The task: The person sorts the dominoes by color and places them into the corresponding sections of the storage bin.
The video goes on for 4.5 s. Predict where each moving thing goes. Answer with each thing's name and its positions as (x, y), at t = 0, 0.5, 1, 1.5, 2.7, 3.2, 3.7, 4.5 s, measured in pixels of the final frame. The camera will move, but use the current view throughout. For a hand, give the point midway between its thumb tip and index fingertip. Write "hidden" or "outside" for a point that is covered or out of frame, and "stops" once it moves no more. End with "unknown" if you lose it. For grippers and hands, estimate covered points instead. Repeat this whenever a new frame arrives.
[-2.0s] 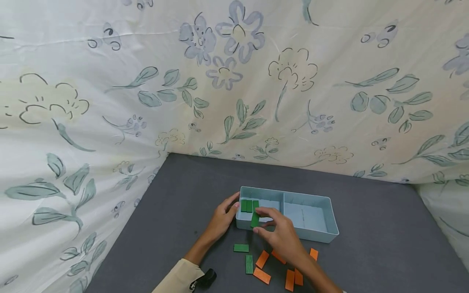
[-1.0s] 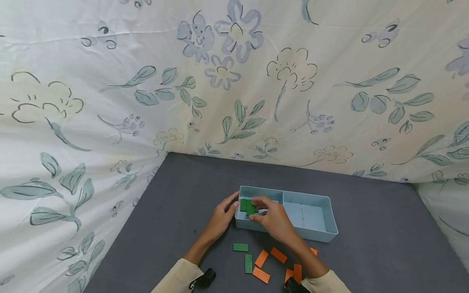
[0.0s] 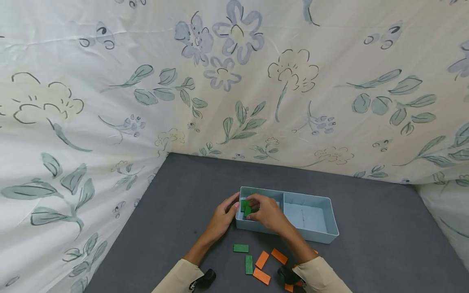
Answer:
green domino: (247, 209) (243, 214) (242, 216) stops
right hand: (247, 210) (244, 212) (244, 213) (246, 208) (252, 225) (246, 242) (243, 253) (244, 265)

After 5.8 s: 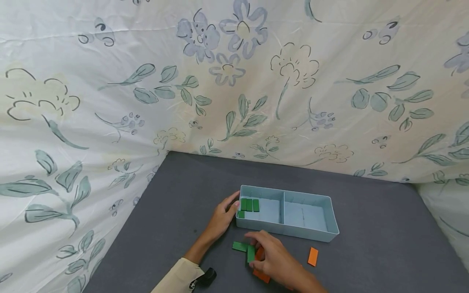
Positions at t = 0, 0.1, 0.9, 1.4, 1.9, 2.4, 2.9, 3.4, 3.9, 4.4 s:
green domino: (251, 254) (251, 251) (255, 221) (254, 214) (255, 209) (253, 209) (250, 211) (248, 214) stops
right hand: (247, 252) (248, 249) (255, 220) (254, 213) (254, 207) (252, 206) (249, 209) (249, 212) (248, 210) (250, 206)

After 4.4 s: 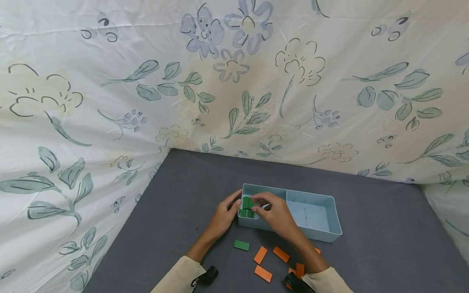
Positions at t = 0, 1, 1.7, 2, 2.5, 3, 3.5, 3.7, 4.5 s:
green domino: (242, 245) (242, 245) (242, 245) (241, 249) (241, 250) (240, 250) (241, 249) (245, 243) (254, 223)
right hand: (252, 205) (246, 228) (243, 242) (243, 246) (239, 253) (237, 254) (238, 250) (242, 244) (253, 223)

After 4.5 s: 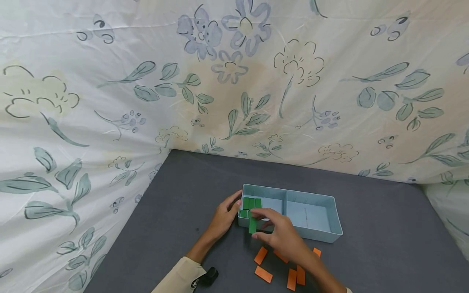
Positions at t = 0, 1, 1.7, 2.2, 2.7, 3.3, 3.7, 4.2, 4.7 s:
green domino: (253, 225) (257, 207) (258, 209) (256, 216) (259, 213) stops
right hand: (252, 225) (258, 205) (257, 208) (255, 213) (258, 208) (265, 209) (280, 217) (298, 228) (313, 241)

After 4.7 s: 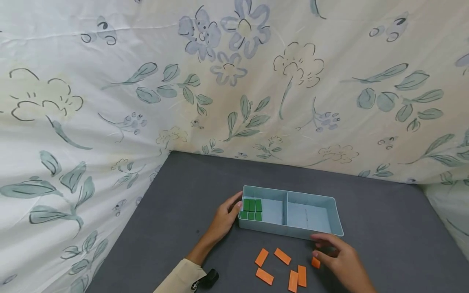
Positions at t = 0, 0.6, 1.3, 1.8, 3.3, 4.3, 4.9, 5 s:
orange domino: (316, 260) (316, 259) (319, 255) (318, 244) (301, 209) (293, 206) (291, 207) (290, 208)
right hand: (312, 245) (313, 260) (315, 256) (316, 245) (303, 209) (294, 207) stops

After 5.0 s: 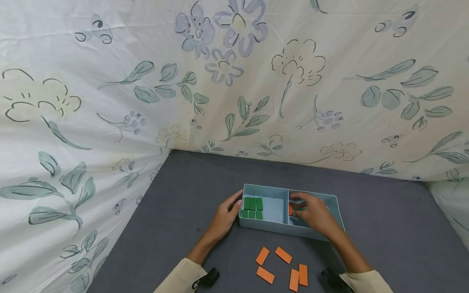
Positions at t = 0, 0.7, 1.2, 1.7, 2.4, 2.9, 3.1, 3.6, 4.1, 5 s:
orange domino: (303, 274) (303, 274) (303, 274) (303, 274) (303, 274) (302, 273) (298, 278) (298, 276) (299, 268) (309, 233)
right hand: (294, 207) (298, 213) (304, 228) (303, 246) (300, 268) (300, 273) (297, 276) (295, 273) (298, 267) (312, 231)

